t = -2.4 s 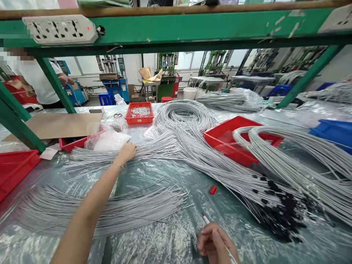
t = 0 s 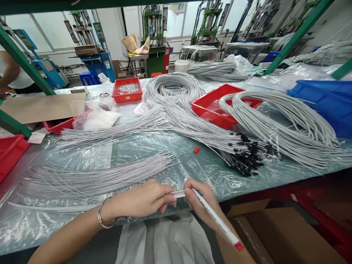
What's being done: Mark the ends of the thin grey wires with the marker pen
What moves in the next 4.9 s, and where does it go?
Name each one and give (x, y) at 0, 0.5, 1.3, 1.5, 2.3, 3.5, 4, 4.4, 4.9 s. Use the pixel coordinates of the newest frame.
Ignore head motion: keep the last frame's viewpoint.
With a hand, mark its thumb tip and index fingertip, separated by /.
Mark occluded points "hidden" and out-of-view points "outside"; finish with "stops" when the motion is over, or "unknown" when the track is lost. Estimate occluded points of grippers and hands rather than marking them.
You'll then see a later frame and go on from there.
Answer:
white marker pen with red end: (212, 213) (204, 208) (206, 212) (205, 214) (205, 216) (201, 209) (199, 215) (198, 216) (216, 206)
small bunch of thin grey wires: (105, 206) (105, 205) (104, 204) (103, 204) (105, 205) (104, 208) (106, 210) (107, 209) (113, 199)
left hand: (176, 195)/(167, 209) (179, 193)/(172, 199) (166, 186)/(167, 189) (169, 189)/(171, 191) (176, 199)/(174, 200) (175, 191)/(170, 205) (175, 184)/(172, 197) (180, 184)/(173, 197) (183, 193)/(173, 202)
right hand: (181, 189)/(184, 197) (178, 182)/(188, 200) (180, 186)/(190, 201) (179, 189)/(191, 202) (178, 190)/(188, 202) (179, 185)/(178, 192) (181, 186)/(177, 170) (186, 190)/(181, 173) (190, 187)/(190, 195)

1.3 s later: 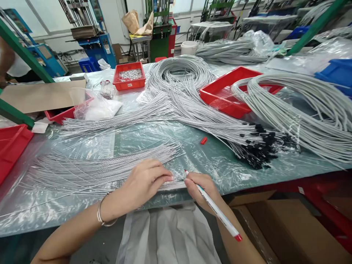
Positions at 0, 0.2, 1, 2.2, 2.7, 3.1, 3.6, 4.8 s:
white marker pen with red end: (212, 205) (211, 207) (211, 208) (207, 202) (205, 208) (205, 209) (222, 198) (220, 201)
small bunch of thin grey wires: (106, 195) (105, 195) (107, 196) (106, 199) (108, 201) (109, 201) (115, 190) (118, 189)
left hand: (170, 179)/(171, 181) (173, 181)/(175, 183) (181, 191)/(177, 192) (180, 184)/(174, 196) (180, 177)/(177, 190) (185, 177)/(178, 189) (187, 184)/(177, 192) (185, 184)/(177, 193)
right hand: (184, 178)/(195, 193) (183, 181)/(196, 194) (183, 181)/(193, 194) (184, 177)/(183, 184) (186, 179)/(182, 162) (191, 182)/(187, 164) (195, 179)/(195, 186) (193, 181)/(198, 194)

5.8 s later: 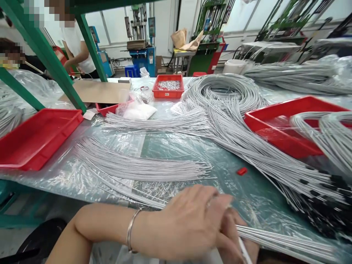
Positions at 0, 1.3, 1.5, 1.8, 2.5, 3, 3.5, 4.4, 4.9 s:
white marker pen with red end: (242, 246) hidden hidden (237, 222) (242, 234) (233, 217) (311, 253) (263, 256) (268, 249)
small bunch of thin grey wires: (184, 214) (155, 118) hidden hidden hidden hidden hidden hidden hidden
small bunch of thin grey wires: hidden hidden hidden (141, 156) (135, 153) (153, 169) (162, 191) (145, 191) (144, 192)
left hand: (242, 245)/(228, 204) (170, 122)/(168, 119) (161, 150)/(158, 149) (155, 160)/(152, 160) (159, 151)/(154, 156) (171, 169)/(164, 174) (201, 199)/(190, 208) (212, 205)/(205, 213) (219, 212)/(212, 218)

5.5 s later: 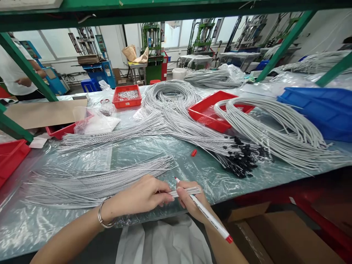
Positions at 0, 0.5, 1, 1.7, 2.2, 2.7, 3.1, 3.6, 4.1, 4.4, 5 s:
white marker pen with red end: (203, 210) (201, 206) (200, 205) (196, 204) (211, 212) (198, 210) (202, 205) (202, 211) (204, 209) (205, 208) (201, 207)
small bunch of thin grey wires: (113, 203) (113, 200) (115, 200) (113, 200) (109, 198) (108, 200) (101, 207) (100, 209) (100, 205) (101, 204) (104, 200)
left hand: (175, 196)/(167, 207) (172, 191)/(167, 201) (175, 194)/(169, 206) (175, 196)/(166, 204) (169, 185)/(161, 199) (172, 182)/(170, 194) (175, 183)/(170, 196) (169, 197)/(178, 175) (172, 201)/(173, 188) (172, 199)/(161, 208) (174, 193)/(168, 203)
right hand: (176, 186)/(185, 205) (175, 183)/(183, 202) (173, 185)/(181, 201) (170, 181)/(180, 200) (190, 180)/(185, 164) (180, 179)/(176, 163) (179, 182)/(176, 179) (169, 190)/(177, 203) (175, 190)/(187, 202) (176, 192)/(187, 201) (176, 187)/(180, 195)

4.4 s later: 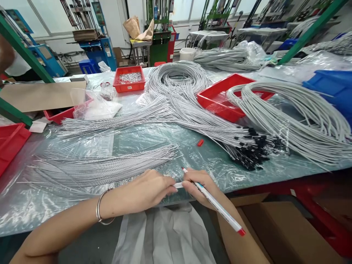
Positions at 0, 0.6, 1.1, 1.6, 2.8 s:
white marker pen with red end: (213, 201) (209, 199) (201, 213) (229, 200) (217, 198)
small bunch of thin grey wires: (102, 192) (104, 189) (109, 187) (106, 189) (114, 183)
left hand: (176, 190)/(164, 198) (179, 184)/(172, 193) (185, 175)/(179, 188) (184, 185)/(173, 193) (184, 184)/(176, 192)
right hand: (181, 183)/(192, 192) (182, 177)/(185, 186) (184, 181)/(190, 163) (208, 177)/(202, 181) (193, 180)/(194, 192)

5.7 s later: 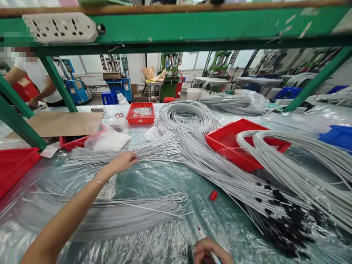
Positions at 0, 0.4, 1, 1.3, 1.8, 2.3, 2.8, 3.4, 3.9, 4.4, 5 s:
small bunch of thin grey wires: hidden (110, 202) (122, 213) (128, 243) (122, 252) (116, 254) (114, 256) (115, 251) (114, 254) (115, 252) (108, 246)
left hand: (139, 164)/(136, 165) (134, 201)/(126, 206) (144, 205)/(140, 216) (164, 258)/(152, 263) (184, 261)/outside (192, 255)/outside outside outside outside outside (191, 255)/outside

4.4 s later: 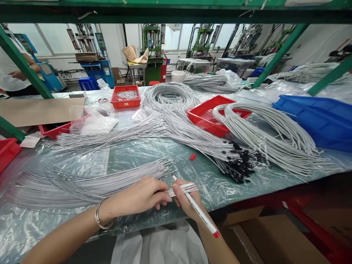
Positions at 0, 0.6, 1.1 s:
white marker pen with red end: (195, 206) (197, 212) (183, 218)
small bunch of thin grey wires: (114, 197) (108, 191) (104, 193)
left hand: (171, 194)/(166, 206) (171, 183)/(162, 195) (175, 183)/(167, 195)
right hand: (171, 184)/(177, 200) (184, 181)/(185, 164) (176, 187)/(180, 171)

